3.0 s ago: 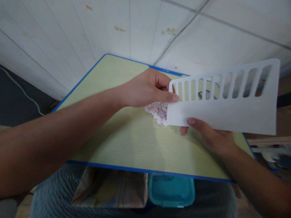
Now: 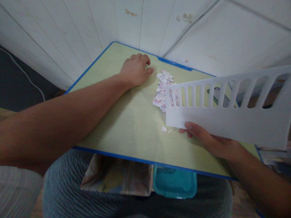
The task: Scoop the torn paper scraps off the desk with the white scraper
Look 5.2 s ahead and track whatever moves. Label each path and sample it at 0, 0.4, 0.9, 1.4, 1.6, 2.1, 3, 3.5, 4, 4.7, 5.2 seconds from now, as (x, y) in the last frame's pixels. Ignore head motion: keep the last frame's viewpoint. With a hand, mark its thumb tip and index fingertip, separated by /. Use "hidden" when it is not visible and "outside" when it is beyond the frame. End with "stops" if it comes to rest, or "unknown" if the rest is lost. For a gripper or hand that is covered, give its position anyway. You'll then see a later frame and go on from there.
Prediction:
white slotted plastic scraper: (225, 111) (221, 112) (216, 111) (213, 103) (213, 103) (216, 101) (218, 111) (195, 105) (184, 106) (181, 111) (180, 124)
small white paper scrap: (164, 129) (162, 132) (162, 131) (165, 124) (165, 124) (165, 124) (165, 124) hidden hidden hidden (132, 160)
left hand: (156, 71)/(153, 65) (155, 72)/(154, 65) (154, 69)/(151, 64) (162, 117)/(171, 82) (166, 124)/(175, 88) (166, 125)/(181, 90) (161, 77)/(162, 62) (159, 70)/(152, 62) (157, 71)/(152, 65) (156, 71)/(151, 65) (152, 71)/(151, 65)
right hand: (184, 127)/(184, 134) (181, 132)/(179, 138) (181, 132)/(177, 134) (183, 119)/(184, 132) (182, 119)/(185, 133) (184, 117)/(187, 128) (180, 126)/(181, 135) (160, 132)/(166, 149) (154, 129)/(165, 145) (151, 141)/(155, 153) (150, 158)/(149, 157)

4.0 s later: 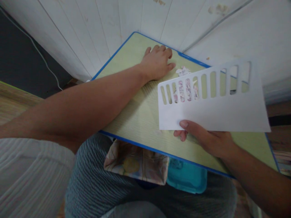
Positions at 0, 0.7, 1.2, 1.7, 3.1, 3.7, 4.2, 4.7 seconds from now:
white slotted plastic scraper: (212, 101) (206, 107) (203, 119) hidden hidden (217, 126) (253, 94) (252, 95)
left hand: (178, 66)/(170, 59) (176, 66)/(170, 59) (170, 65)/(169, 59) (170, 65)/(172, 61) (175, 64)/(171, 59) (169, 65)/(170, 59) (172, 65)/(171, 60) (167, 66)/(168, 59)
right hand: (176, 121)/(182, 139) (171, 133)/(172, 145) (169, 149)/(166, 148) unknown

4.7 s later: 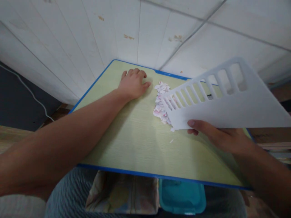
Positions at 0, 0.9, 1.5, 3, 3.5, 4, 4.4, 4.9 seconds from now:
white slotted plastic scraper: (218, 103) (219, 100) (220, 99) hidden (205, 137) (239, 93) (224, 96) (219, 100)
small white paper scrap: (173, 130) (176, 140) stops

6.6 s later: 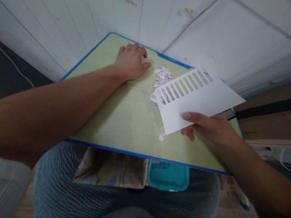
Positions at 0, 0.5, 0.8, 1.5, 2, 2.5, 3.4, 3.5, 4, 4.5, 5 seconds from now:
white slotted plastic scraper: (195, 100) (179, 114) (212, 89) (209, 95) (203, 102) (194, 116) (208, 99) (205, 101) (195, 109) (200, 107) (190, 118)
small white paper scrap: (161, 137) (162, 139) (162, 140) (162, 140) (162, 140) (162, 140) (162, 140) (162, 140) (165, 147) (170, 152) (174, 163)
small white paper scrap: hidden hidden hidden (167, 128) (168, 145) (171, 163) (173, 163) (173, 163) (173, 163) (173, 163) hidden
right hand: (178, 115)/(181, 124) (149, 148)/(168, 168) (176, 115)/(185, 130) (178, 115)/(186, 126) (176, 131)/(187, 137) (177, 144)/(187, 154) (174, 124)/(184, 136) (172, 126)/(184, 139) (172, 134)/(185, 144) (176, 137)/(186, 144) (177, 148)/(184, 153)

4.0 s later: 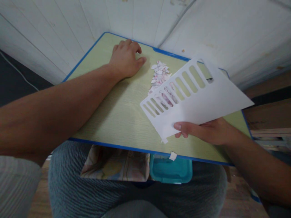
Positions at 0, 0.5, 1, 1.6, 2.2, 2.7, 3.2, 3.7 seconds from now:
white slotted plastic scraper: (193, 101) (198, 99) (189, 111) (205, 93) (236, 72) (201, 78) (164, 59) (163, 68)
pile of torn paper scraps: (161, 84) (161, 84) (161, 84) (161, 84) (161, 84) (161, 84) (161, 84) (160, 98)
small white paper scrap: (165, 141) (170, 145) (174, 156) hidden hidden hidden hidden hidden
left hand: (147, 61)/(147, 57) (145, 60)/(146, 56) (145, 61)/(147, 55) (142, 60)/(141, 55) (141, 61)/(139, 57) (140, 56)/(138, 52) (134, 51)/(133, 49) (135, 51)/(134, 49)
right hand: (171, 128)/(185, 138) (176, 131)/(186, 137) (177, 141)/(184, 146) (179, 120)/(189, 128) (203, 90)/(208, 99) (190, 90)/(193, 94) (152, 58)/(157, 59) (157, 81)/(155, 82)

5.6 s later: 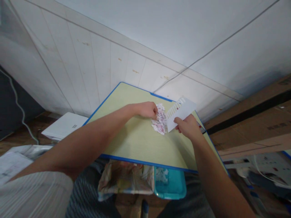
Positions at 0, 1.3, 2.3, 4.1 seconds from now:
white slotted plastic scraper: (180, 113) (195, 116) (188, 118) hidden
left hand: (153, 118)/(152, 119) (141, 99)/(138, 97) (142, 102)/(142, 101) (144, 100)/(144, 100)
right hand: (175, 120)/(175, 121) (184, 113)/(178, 119) (166, 126)/(169, 135) unknown

